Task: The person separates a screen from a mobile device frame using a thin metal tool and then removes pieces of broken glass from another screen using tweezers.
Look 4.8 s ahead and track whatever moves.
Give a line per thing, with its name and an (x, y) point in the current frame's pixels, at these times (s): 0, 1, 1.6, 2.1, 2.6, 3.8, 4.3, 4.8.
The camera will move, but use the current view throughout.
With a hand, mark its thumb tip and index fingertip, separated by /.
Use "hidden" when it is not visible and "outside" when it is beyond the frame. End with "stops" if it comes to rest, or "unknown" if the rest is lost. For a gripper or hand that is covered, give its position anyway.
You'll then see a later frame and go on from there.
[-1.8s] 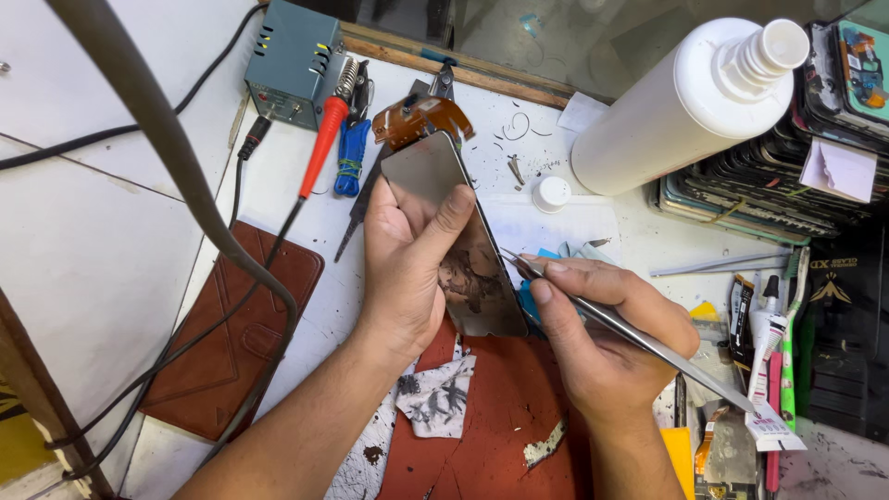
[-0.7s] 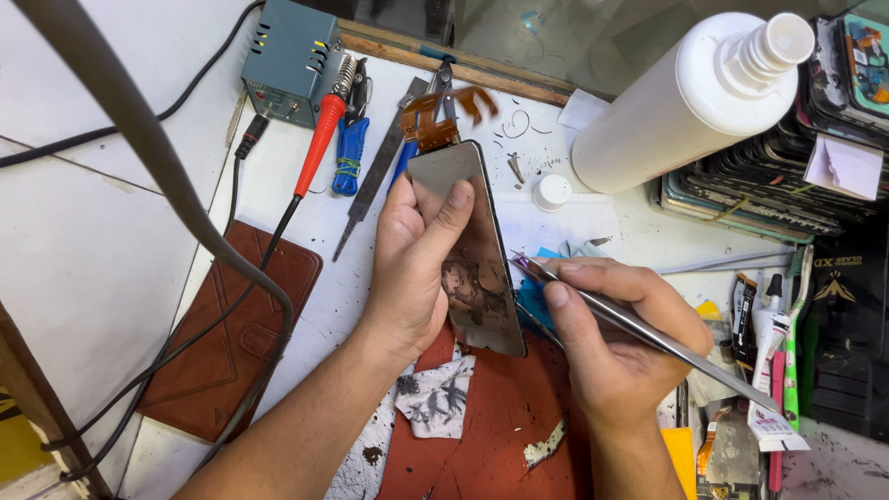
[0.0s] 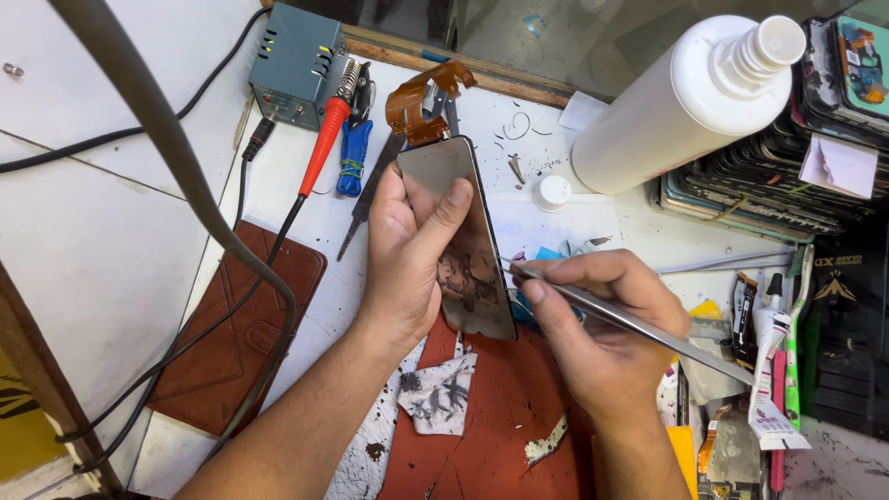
phone screen with metal backing and orange flex cable: (460, 239) (485, 271) (472, 289) (501, 276) (477, 258) (488, 241) (500, 251) (502, 285)
metal tweezers: (631, 321) (602, 232) (620, 280) (645, 273) (678, 265) (593, 254) (676, 287) (768, 297)
left hand: (458, 189)/(443, 159) (492, 240)/(459, 195) (471, 227)/(470, 181) (550, 284)/(485, 147) (517, 257)/(457, 142) (425, 201)/(504, 165) (469, 198)/(516, 189) (503, 220)/(549, 234)
right hand: (534, 283)/(554, 271) (589, 212)/(593, 217) (566, 258)/(559, 257) (591, 255)/(584, 254) (632, 239)/(608, 250) (553, 278)/(536, 267) (581, 252)/(598, 231) (691, 225)/(679, 234)

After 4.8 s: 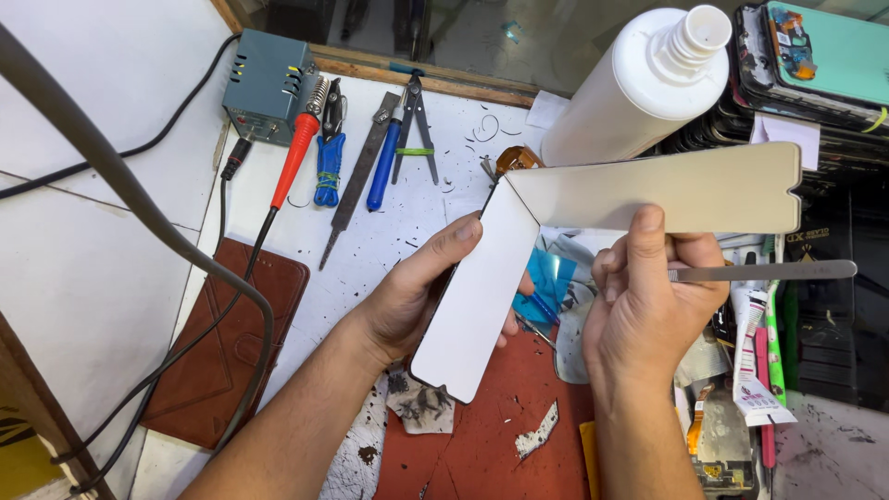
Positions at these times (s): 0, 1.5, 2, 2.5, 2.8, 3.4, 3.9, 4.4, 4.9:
phone screen with metal backing and orange flex cable: (478, 285) (483, 279) (480, 273) (449, 236) (421, 214) (428, 225) (440, 237) (409, 232) (406, 234)
metal tweezers: (736, 274) (706, 293) (666, 278) (570, 286) (560, 296) (619, 283) (645, 283) (582, 310) (558, 339)
left hand: (470, 220)/(522, 231) (463, 209)/(528, 241) (449, 208)/(513, 221) (414, 203)/(431, 166) (388, 196)/(382, 157) (385, 203)/(403, 155) (381, 194)/(451, 180) (357, 193)/(422, 179) (349, 191)/(415, 177)
right hand: (654, 209)/(646, 219) (762, 302)/(631, 217) (631, 244)/(591, 209) (494, 298)/(499, 232) (474, 313)/(495, 225) (570, 277)/(542, 212) (757, 264)/(604, 287) (522, 309)/(514, 288) (481, 335)/(491, 316)

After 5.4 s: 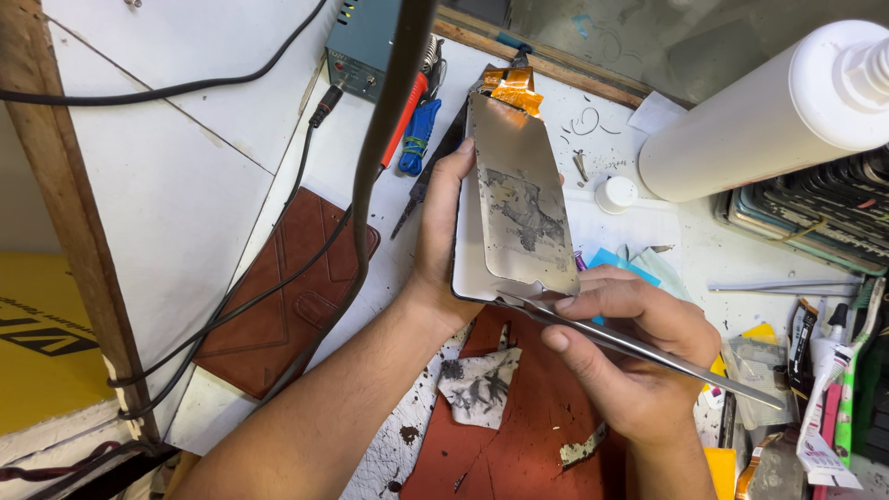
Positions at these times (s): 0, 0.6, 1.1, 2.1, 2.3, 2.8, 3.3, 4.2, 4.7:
phone screen with metal backing and orange flex cable: (511, 201) (516, 205) (527, 225) (546, 221) (535, 217) (528, 198) (528, 199) (524, 189) (528, 190)
metal tweezers: (642, 349) (657, 350) (752, 322) (748, 318) (747, 310) (728, 286) (723, 284) (718, 279) (712, 286)
left hand: (463, 142)/(540, 153) (466, 145)/(542, 150) (506, 151)/(567, 182) (542, 181)/(583, 177) (513, 166)/(581, 184) (507, 181)/(558, 177) (504, 166)/(555, 172) (473, 150)/(550, 140) (480, 149)/(551, 147)
right hand: (553, 330)/(574, 310) (559, 317)/(585, 306) (711, 274)/(710, 290) (723, 285)/(720, 285) (706, 282)/(738, 257) (653, 274)/(718, 224) (633, 276)/(695, 242) (610, 280)/(651, 258) (597, 280)/(628, 269)

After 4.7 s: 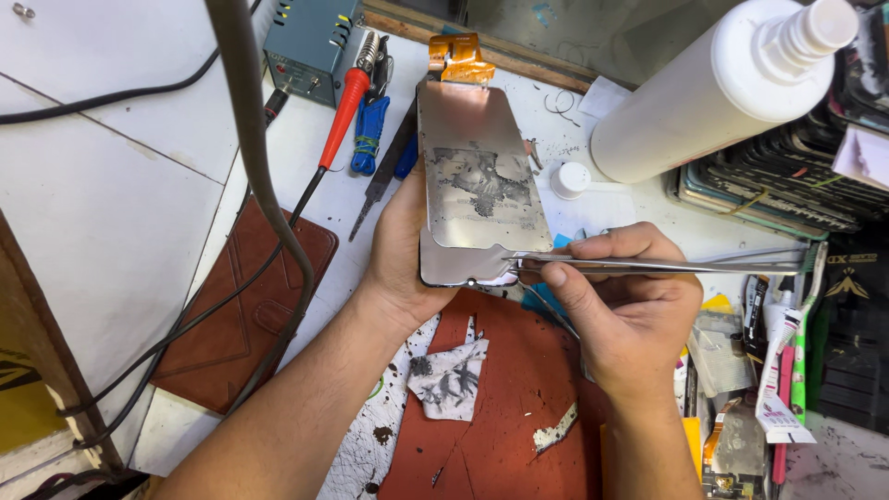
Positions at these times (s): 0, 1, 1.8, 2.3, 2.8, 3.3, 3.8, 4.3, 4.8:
phone screen with metal backing and orange flex cable: (479, 185) (550, 204) (512, 189) (473, 183) (488, 186) (514, 209) (536, 218) (542, 224) (514, 240)
metal tweezers: (660, 265) (751, 272) (673, 218) (685, 260) (646, 265) (613, 251) (671, 198) (695, 218) (730, 247)
left hand: (427, 148)/(498, 140) (507, 176)/(578, 164) (472, 147)/(526, 154) (410, 129)/(506, 141) (433, 147)/(489, 142) (448, 176)/(516, 177) (502, 198)/(524, 167) (514, 209)/(544, 179) (504, 193)/(562, 201)
right hand: (552, 269)/(581, 255) (676, 228)/(683, 240) (670, 209)/(613, 237) (752, 233)/(636, 261) (611, 250)/(604, 254) (567, 265)/(593, 214) (578, 222)/(612, 184) (583, 199)/(606, 186) (662, 229)/(669, 227)

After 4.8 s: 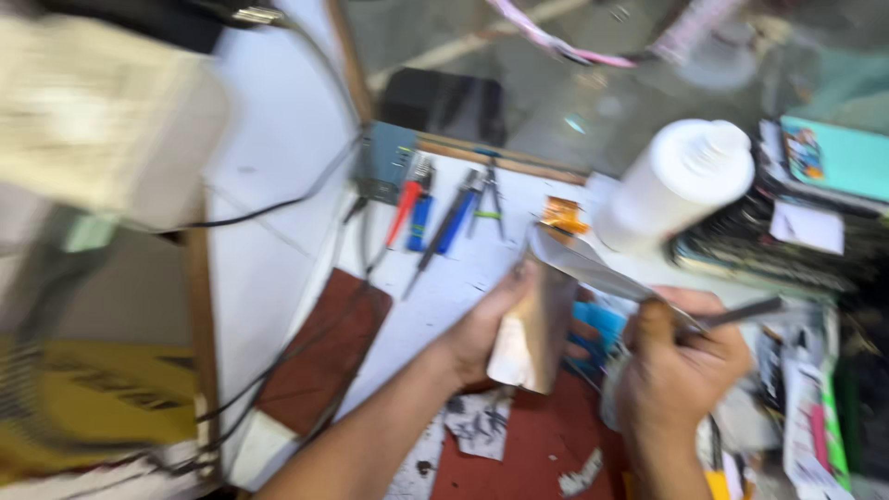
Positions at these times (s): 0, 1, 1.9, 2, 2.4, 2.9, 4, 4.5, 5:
phone screen with metal backing and orange flex cable: (539, 308) (573, 306) (584, 329) (581, 330) (589, 342) (599, 341) (661, 293) (648, 270) (648, 272)
metal tweezers: (715, 321) (749, 345) (744, 361) (748, 358) (779, 339) (717, 334) (759, 332) (783, 360) (777, 361)
left hand: (531, 270)/(579, 280) (535, 237)/(608, 284) (554, 269)/(618, 300) (557, 274)/(619, 311) (569, 289)/(629, 317) (579, 299)/(633, 291) (597, 316)/(622, 293) (574, 287)/(589, 264) (576, 283)/(591, 263)
right hand: (658, 304)/(666, 303) (770, 368)/(678, 322) (800, 355)/(695, 339) (829, 367)/(703, 347) (835, 340)/(734, 344) (645, 308)/(642, 308) (743, 309)/(741, 277) (737, 305)/(757, 280) (694, 303)/(737, 271)

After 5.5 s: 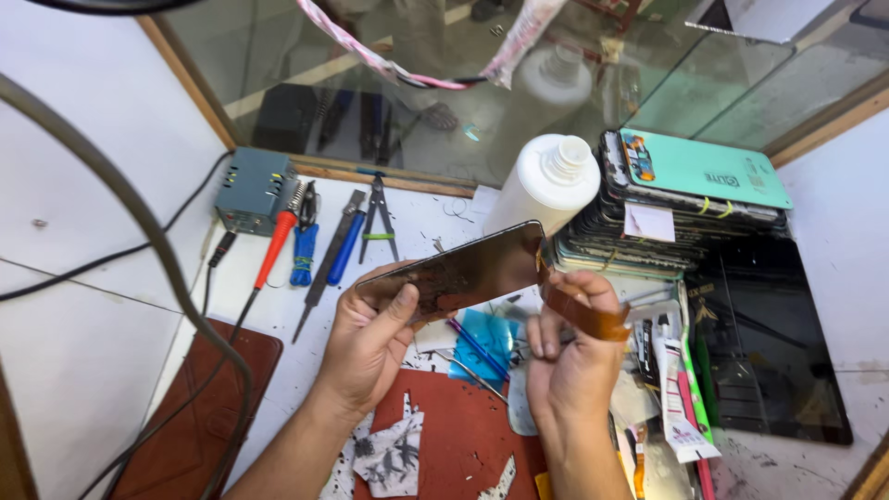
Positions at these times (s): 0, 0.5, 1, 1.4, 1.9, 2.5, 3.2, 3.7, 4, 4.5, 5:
phone screen with metal backing and orange flex cable: (456, 274) (459, 283) (448, 297) (442, 323) (452, 342) (471, 309) (479, 293) stops
metal tweezers: (611, 317) (598, 316) (587, 317) (582, 303) (581, 297) (543, 296) (503, 295) stops
large black tablet screen: (764, 340) (764, 340) (764, 340) (764, 340) (764, 340) (764, 340) (764, 340) (764, 340) (764, 340) (755, 316) (793, 369)
left hand: (409, 291)/(426, 272) (416, 286)/(427, 267) (390, 263)/(405, 240) (398, 279)/(399, 260) (419, 287)/(421, 276) (457, 293)/(447, 288) (558, 498)/(572, 478) (578, 498)/(584, 461) (576, 453)/(561, 438) (571, 433)/(534, 421) (569, 434)/(525, 425)
right hand: (560, 292)/(577, 283) (535, 285)/(551, 275) (543, 291)/(535, 296) (548, 270)/(526, 299) (532, 268)/(529, 289) (505, 284)/(508, 282) (737, 285)/(688, 291) (770, 374)/(852, 355) (763, 385)/(846, 373) (797, 393)/(844, 395) outside

